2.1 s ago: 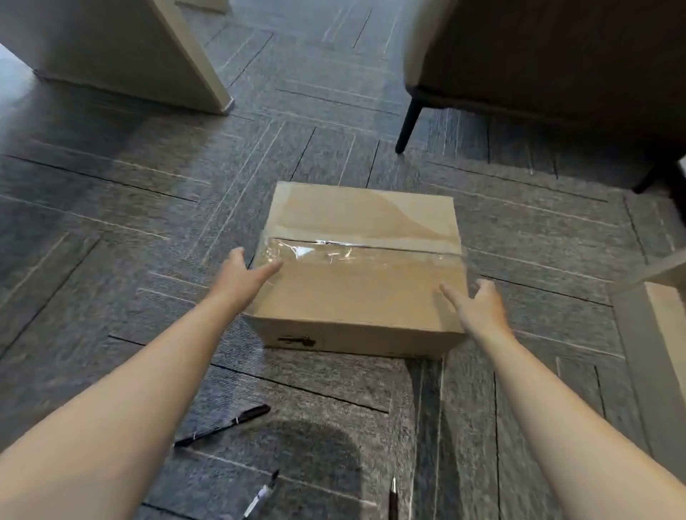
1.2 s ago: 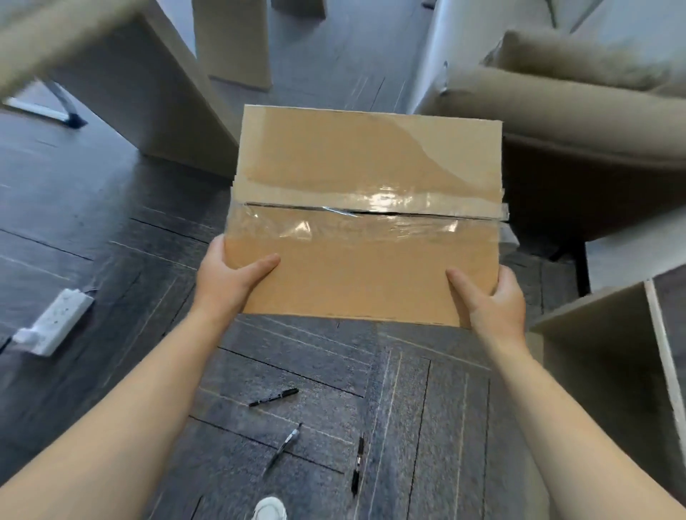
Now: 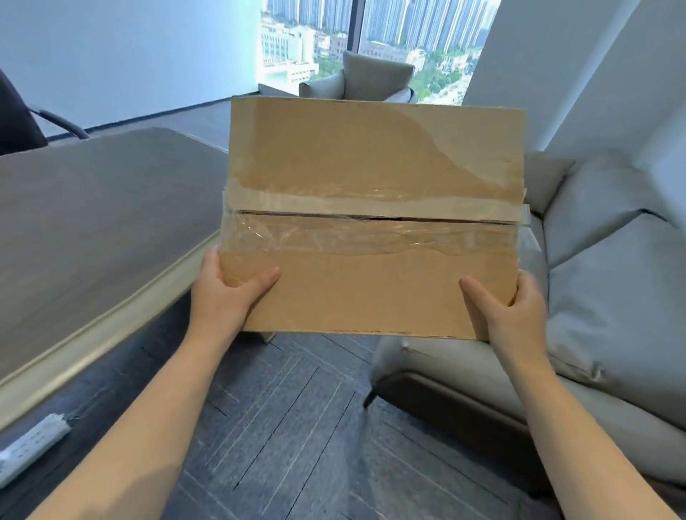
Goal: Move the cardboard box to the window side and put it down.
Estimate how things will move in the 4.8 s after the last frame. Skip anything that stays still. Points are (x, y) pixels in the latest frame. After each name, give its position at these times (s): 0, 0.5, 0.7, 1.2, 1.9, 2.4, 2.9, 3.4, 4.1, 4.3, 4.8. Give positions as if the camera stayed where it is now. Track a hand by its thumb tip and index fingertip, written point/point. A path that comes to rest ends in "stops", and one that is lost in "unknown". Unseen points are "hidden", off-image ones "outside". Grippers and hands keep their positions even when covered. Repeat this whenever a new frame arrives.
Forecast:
taped cardboard box: (372, 219) (350, 139) (343, 106) (332, 77) (277, 55) (223, 47) (166, 28) (130, 11) (162, 4) (173, 1) outside
left hand: (279, 266)/(246, 238) (297, 165)/(272, 150) (293, 129)/(274, 113) (302, 92)/(288, 90) (261, 78)/(248, 72) (217, 63)/(199, 63) (156, 43)/(139, 39) (113, 21)/(100, 19) (144, 8)/(135, 5) (156, 5)/(148, 2) (174, 1)/outside
right hand: (464, 276)/(489, 265) (405, 171)/(421, 171) (390, 136)/(406, 136) (370, 98)/(378, 99) (309, 66)/(311, 66) (254, 59)/(255, 60) (200, 43)/(202, 43) (163, 25)/(167, 27) (184, 15)/(189, 15) (193, 12)/(198, 12) (204, 8)/(210, 10)

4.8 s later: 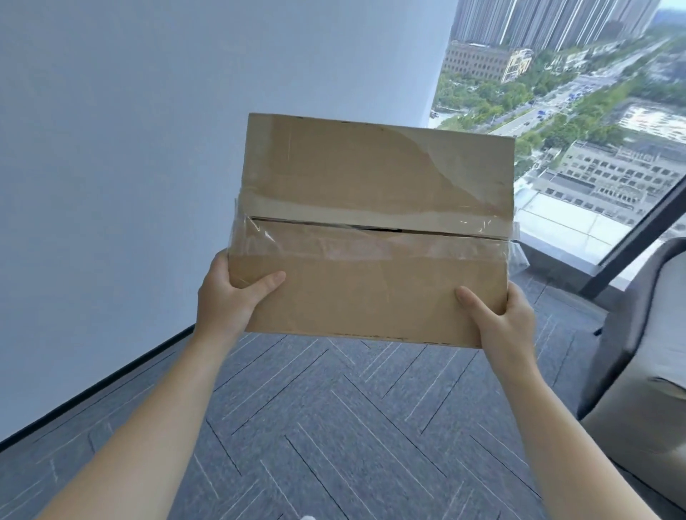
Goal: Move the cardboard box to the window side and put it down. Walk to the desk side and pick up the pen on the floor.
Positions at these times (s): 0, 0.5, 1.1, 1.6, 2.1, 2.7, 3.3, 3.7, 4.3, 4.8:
taped cardboard box: (374, 231) (410, 133) (434, 101) (441, 120) (436, 166) (428, 207) (431, 194) stops
left hand: (284, 269)/(256, 246) (361, 146)/(347, 139) (404, 104)/(395, 102) (416, 119)/(411, 116) (419, 161)/(414, 162) (413, 203)/(409, 203) (416, 187)/(415, 186) (444, 133)/(446, 133) (479, 115)/(489, 117) (462, 131)/(474, 136)
right hand: (452, 286)/(472, 275) (452, 161)/(464, 162) (460, 122)/(468, 124) (457, 134)/(465, 139) (446, 178)/(454, 183) (436, 216)/(441, 220) (443, 199)/(449, 202) (468, 143)/(473, 146) (489, 118)/(498, 122) (438, 131)/(443, 137)

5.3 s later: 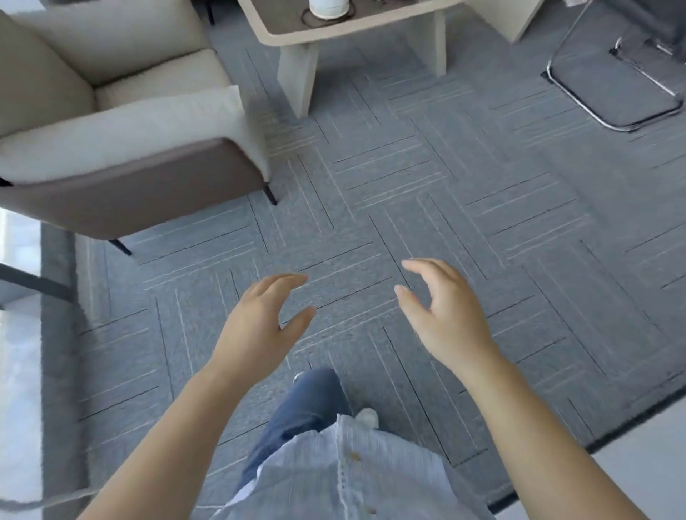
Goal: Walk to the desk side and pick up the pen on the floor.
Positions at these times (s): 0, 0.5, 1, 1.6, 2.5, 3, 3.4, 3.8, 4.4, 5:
left hand: (314, 301)/(307, 266) (410, 130)/(406, 112) (549, 18)/(546, 3) outside outside outside outside outside outside outside
right hand: (398, 279)/(399, 251) (480, 132)/(480, 125) (591, 65)/(591, 62) outside outside outside outside outside outside outside

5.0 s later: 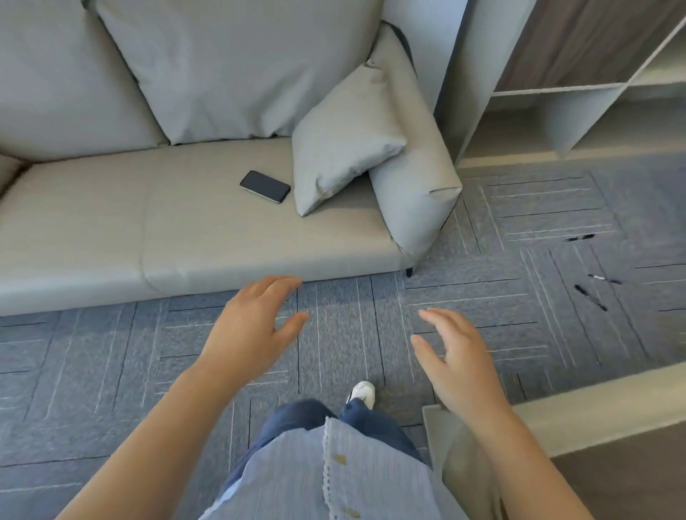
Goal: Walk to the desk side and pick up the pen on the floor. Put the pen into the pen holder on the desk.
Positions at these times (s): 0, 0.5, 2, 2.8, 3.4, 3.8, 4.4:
black marker pen: (591, 297) (591, 297) (591, 297) (585, 294) (614, 265) (613, 262) outside
gray translucent pen: (605, 279) (605, 279) (605, 279) (611, 281) (598, 231) (588, 237) outside
black click pen with silver tip: (580, 237) (580, 237) (580, 237) (580, 237) (589, 237) (583, 243) outside
left hand: (305, 305)/(301, 267) (426, 170)/(420, 164) outside (606, 285)/(604, 277) (597, 241)/(594, 235) (584, 242)/(583, 240) outside
right hand: (413, 330)/(414, 299) (504, 211)/(518, 197) outside (582, 301)/(591, 301) (607, 265)/(610, 266) (607, 261)/(608, 263) outside

